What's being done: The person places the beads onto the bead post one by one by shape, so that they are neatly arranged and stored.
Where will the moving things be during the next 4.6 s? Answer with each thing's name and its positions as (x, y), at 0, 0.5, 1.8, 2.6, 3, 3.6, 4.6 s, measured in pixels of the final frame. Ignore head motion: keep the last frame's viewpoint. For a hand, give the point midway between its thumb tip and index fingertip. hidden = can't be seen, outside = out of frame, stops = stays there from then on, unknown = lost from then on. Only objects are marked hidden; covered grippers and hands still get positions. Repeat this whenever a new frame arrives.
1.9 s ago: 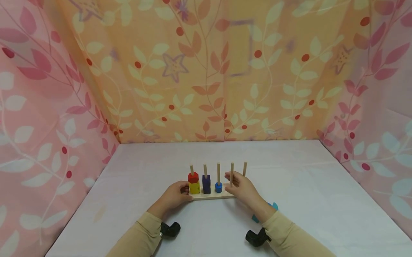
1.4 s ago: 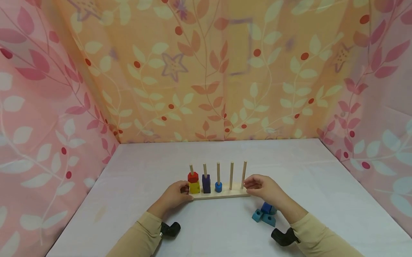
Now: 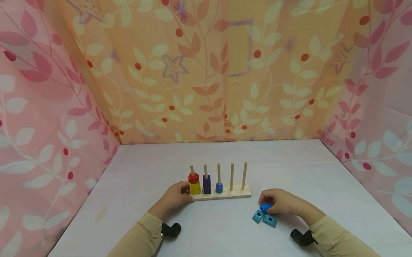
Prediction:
blue cylindrical bead: (266, 208) (262, 192) (236, 156) (220, 160) (219, 162) (219, 169) (219, 181)
right hand: (263, 211) (259, 194) (235, 156) (218, 159) (217, 161) (220, 164) (220, 182)

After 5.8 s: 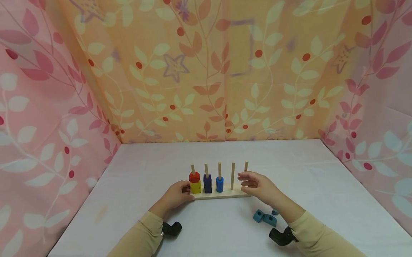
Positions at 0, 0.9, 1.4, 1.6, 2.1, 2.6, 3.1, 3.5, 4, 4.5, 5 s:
teal semicircular bead: (276, 211) (276, 211) (277, 210) (278, 210) (280, 212) (277, 190) (262, 160) (248, 154) (236, 157) (234, 160) (233, 164)
right hand: (238, 183) (273, 201) (277, 208) (277, 209) (279, 213) (276, 194) (264, 162) (250, 155) (238, 158) (235, 161) (236, 165)

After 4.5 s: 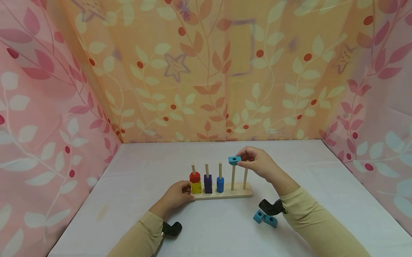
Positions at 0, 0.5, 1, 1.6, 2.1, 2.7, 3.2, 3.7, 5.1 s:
teal semicircular bead: (234, 160) (234, 164) (233, 174) (233, 182) (233, 187) stops
teal semicircular bead: (270, 221) (270, 221) (270, 221) (270, 221) (270, 221) (270, 221) (270, 221) (270, 220) (269, 171)
right hand: (236, 161) (236, 166) (236, 175) (235, 182) (236, 187) (247, 184) (264, 204) (269, 220) (266, 169)

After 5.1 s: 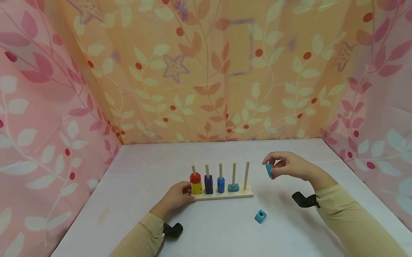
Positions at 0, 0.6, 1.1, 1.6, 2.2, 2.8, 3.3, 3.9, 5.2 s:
teal semicircular bead: (270, 171) (249, 154) (236, 158) (235, 163) (234, 174) (233, 184) stops
right hand: (266, 169) (250, 155) (237, 161) (236, 165) (236, 175) (236, 186) (240, 185) (256, 204) (263, 221)

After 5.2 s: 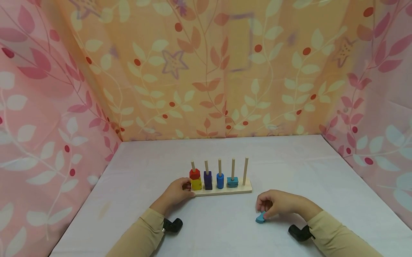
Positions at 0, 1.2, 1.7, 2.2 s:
teal semicircular bead: (261, 218) (247, 149) (234, 156) (233, 162)
right hand: (262, 217) (248, 151) (234, 158) (234, 163)

